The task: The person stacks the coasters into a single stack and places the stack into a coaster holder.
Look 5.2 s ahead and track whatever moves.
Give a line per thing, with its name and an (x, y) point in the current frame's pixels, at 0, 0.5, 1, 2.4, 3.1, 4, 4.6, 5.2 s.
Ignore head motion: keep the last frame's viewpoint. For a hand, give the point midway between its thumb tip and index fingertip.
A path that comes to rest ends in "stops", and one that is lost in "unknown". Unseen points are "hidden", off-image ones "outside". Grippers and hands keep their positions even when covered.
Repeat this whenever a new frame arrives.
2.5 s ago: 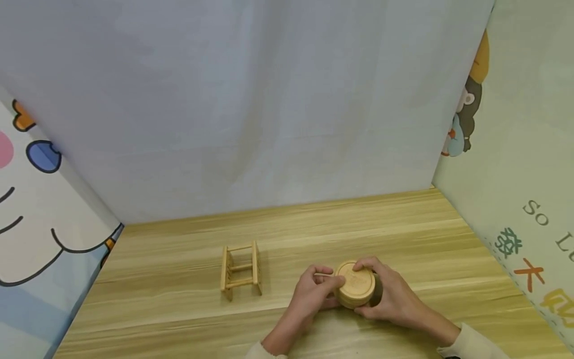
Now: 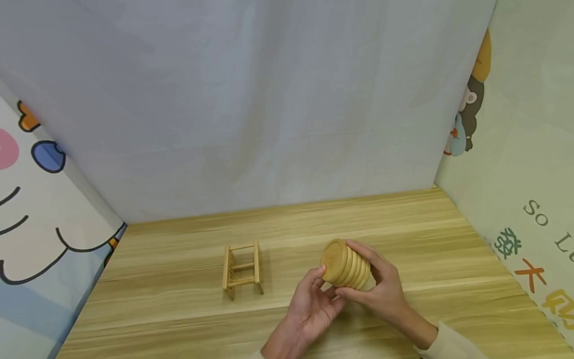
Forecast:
stack of round wooden coasters: (345, 265) (347, 269) (349, 271) (349, 273) (343, 275) (330, 272) (319, 272) (306, 268)
left hand: (326, 258) (329, 264) (322, 260) (330, 269) (326, 268) (311, 266) (300, 265) (288, 261)
right hand: (337, 261) (338, 265) (340, 264) (339, 267) (332, 269) (316, 266) (305, 267) (294, 262)

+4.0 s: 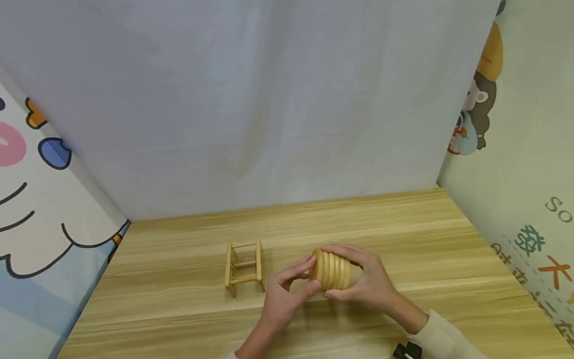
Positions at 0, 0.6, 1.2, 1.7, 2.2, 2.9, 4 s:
stack of round wooden coasters: (331, 270) (320, 271) (308, 266) (295, 262) (283, 260) (267, 257) (249, 253)
left hand: (312, 264) (302, 264) (290, 259) (277, 257) (266, 256) (251, 253) (235, 253)
right hand: (317, 264) (306, 265) (295, 261) (283, 256) (272, 255) (256, 252) (240, 248)

